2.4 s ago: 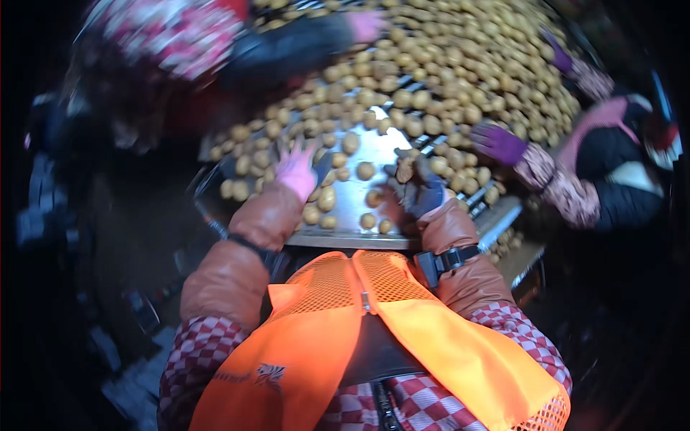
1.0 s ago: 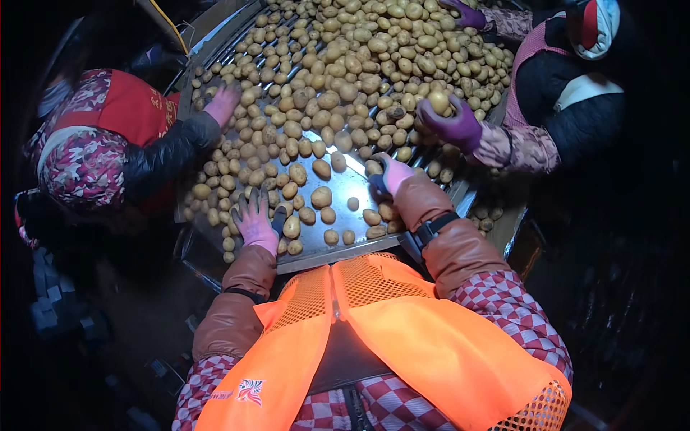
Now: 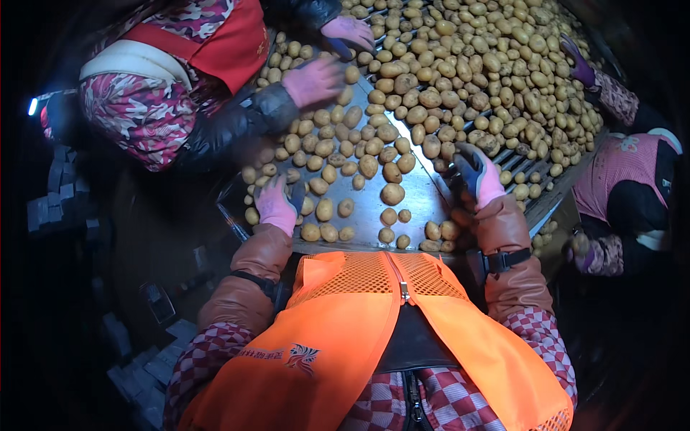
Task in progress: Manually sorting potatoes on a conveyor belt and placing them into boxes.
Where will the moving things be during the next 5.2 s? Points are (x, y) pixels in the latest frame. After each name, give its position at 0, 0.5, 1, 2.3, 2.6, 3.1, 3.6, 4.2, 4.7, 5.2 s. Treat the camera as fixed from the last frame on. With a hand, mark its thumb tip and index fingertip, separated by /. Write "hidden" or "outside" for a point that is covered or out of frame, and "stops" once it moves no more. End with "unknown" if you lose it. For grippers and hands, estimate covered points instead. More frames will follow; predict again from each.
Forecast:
left hand: (299, 190)/(291, 179) (360, 144)/(357, 122) (348, 204)/(361, 190) (363, 189)/(372, 175) (319, 193)/(314, 185) (315, 175)/(322, 163) (364, 165)/(370, 152) (329, 208)/(334, 194) (346, 166)/(346, 156) (352, 166)/(355, 154)
right hand: (452, 158)/(455, 144) (381, 200)/(377, 176) (415, 193)/(418, 176) (484, 205)/(486, 196) (459, 229)/(482, 203) (419, 182)/(410, 173) (393, 188)/(390, 180) (445, 184)/(436, 193) (394, 172)/(392, 163) (427, 171)/(413, 162)

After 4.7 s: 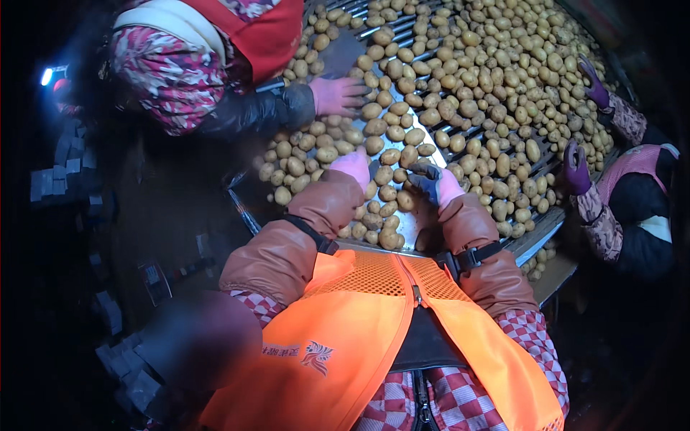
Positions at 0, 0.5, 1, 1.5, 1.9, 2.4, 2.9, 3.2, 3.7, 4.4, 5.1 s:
small yellow potato: hidden (431, 192) (539, 240) hidden hidden hidden hidden hidden hidden hidden hidden
left hand: (360, 169)/(360, 159) (368, 170)/(370, 158) (349, 204)/(347, 178) (378, 188)/(376, 157) (335, 200)/(335, 180) (338, 168)/(329, 150) (393, 183)/(400, 152) (395, 184)/(394, 151) (387, 202)/(386, 169) (410, 227)/(423, 203) (449, 150)/(460, 136)
right hand: (409, 179)/(407, 169) (444, 181)/(429, 170) (548, 250)/(544, 235) (479, 214)/(477, 199) (479, 188)/(482, 171) (405, 175)/(402, 149) (494, 229)/(495, 213) (521, 237)/(530, 231) (526, 194)/(509, 194) (512, 214)/(513, 205) (543, 239)/(535, 220)

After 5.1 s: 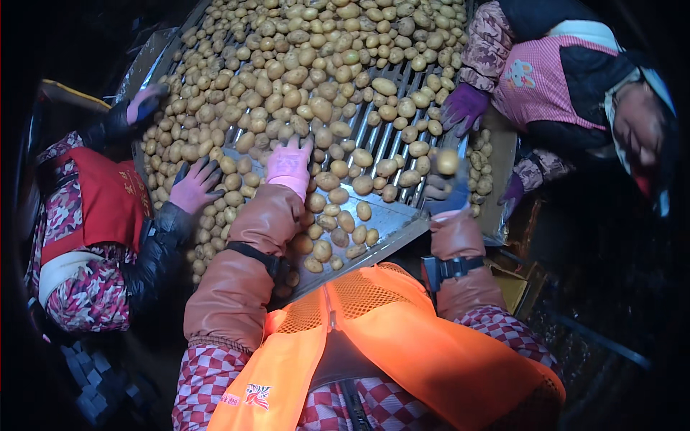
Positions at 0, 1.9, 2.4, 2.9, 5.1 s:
large oblong potato: hidden hidden (462, 197) (463, 227) (480, 258)
small yellow potato: hidden hidden (459, 225) (451, 251) (468, 273)
left hand: (307, 157)/(309, 136) (417, 223)/(429, 199) (396, 210)/(406, 186) (395, 182)/(393, 174) (375, 195)/(400, 173)
right hand: (451, 160)/(430, 149) (468, 145)/(469, 144) (475, 229)/(463, 208) (463, 234)/(457, 221) (490, 264)/(474, 249)

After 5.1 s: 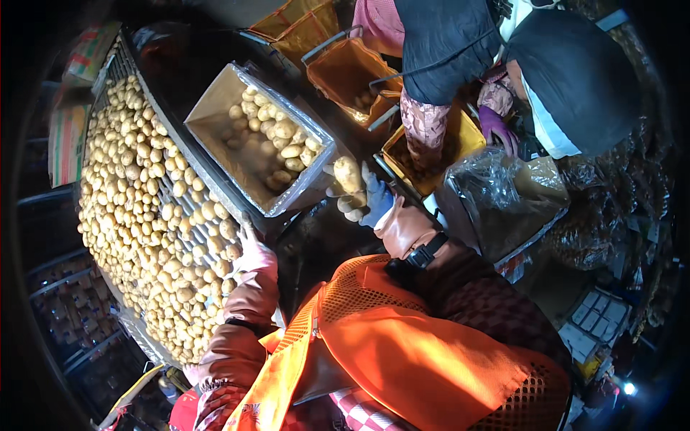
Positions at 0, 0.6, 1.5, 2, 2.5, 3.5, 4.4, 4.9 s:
large oblong potato: (347, 175) (339, 167) (308, 155) hidden hidden hidden hidden hidden
small yellow potato: (357, 199) (355, 189) (373, 173) (382, 165) hidden hidden hidden hidden
left hand: (256, 243)/(241, 216) (264, 235)/(250, 220) (265, 228)/(246, 222) (261, 242)/(248, 220) (265, 244)/(250, 220) (270, 231)/(253, 218) (284, 252)/(267, 241) (271, 345)/(254, 347)
right hand: (363, 163)/(333, 178) (354, 152)/(330, 162) (320, 154)/(313, 150) (381, 151)/(370, 159) (417, 142)/(405, 144) (397, 180)/(396, 176) (411, 158)/(400, 171) (359, 142)/(355, 146)

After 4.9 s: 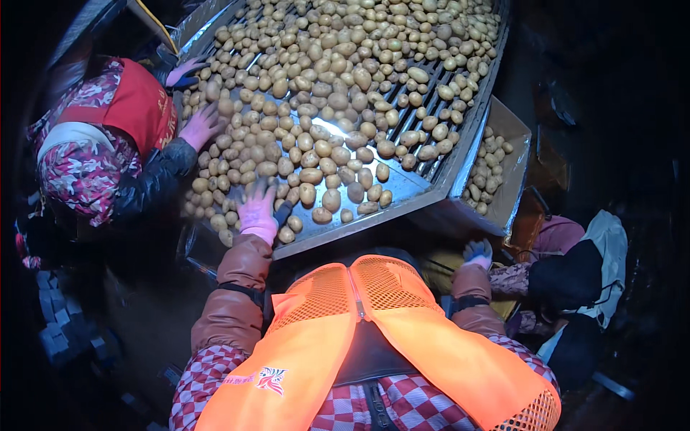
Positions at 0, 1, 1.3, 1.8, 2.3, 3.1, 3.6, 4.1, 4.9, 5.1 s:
oval yellow potato: hidden hidden hidden hidden hidden (454, 163) (473, 221) (484, 276) (555, 297) (539, 302)
left hand: (286, 206)/(275, 184) (291, 216)/(281, 203) (292, 218)/(283, 206) (296, 220)/(285, 209) (295, 226)/(289, 212) (292, 216)/(284, 203) (288, 209)/(281, 195) (209, 104)/(218, 89) (223, 113)/(226, 101) (255, 149)/(253, 134)
right hand: (483, 241)/(479, 238) (355, 132)/(362, 109) (397, 93)/(395, 85) (444, 116)/(445, 101) (398, 53)/(396, 38) (460, 143)/(447, 150) (488, 205)/(474, 205) (497, 268)/(487, 262) (551, 290)/(567, 290) (533, 293)/(549, 294)

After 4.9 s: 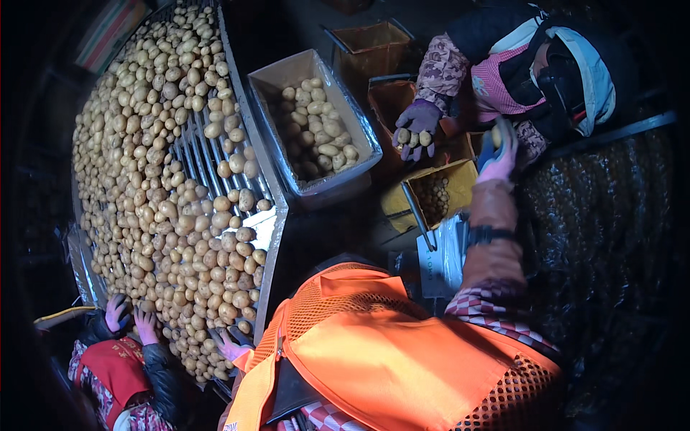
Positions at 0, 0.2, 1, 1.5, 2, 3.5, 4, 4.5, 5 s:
oval yellow potato: (497, 136) (494, 151) hidden hidden hidden hidden hidden hidden hidden
left hand: (149, 312)/(142, 304) (183, 313)/(172, 306) (240, 328)/(229, 325) (239, 329)/(230, 327) (239, 330)/(231, 327) (187, 304)/(177, 304) (160, 268)/(153, 264) (170, 276)/(163, 265) (208, 253)/(205, 246)
right hand: (487, 134)/(500, 116) (479, 151)/(495, 134) (440, 136)/(432, 129) (242, 237)/(228, 226) (230, 219)/(225, 212) (230, 267)/(214, 266) (247, 222)/(244, 220) (430, 180)/(439, 163) (213, 221)/(215, 236)

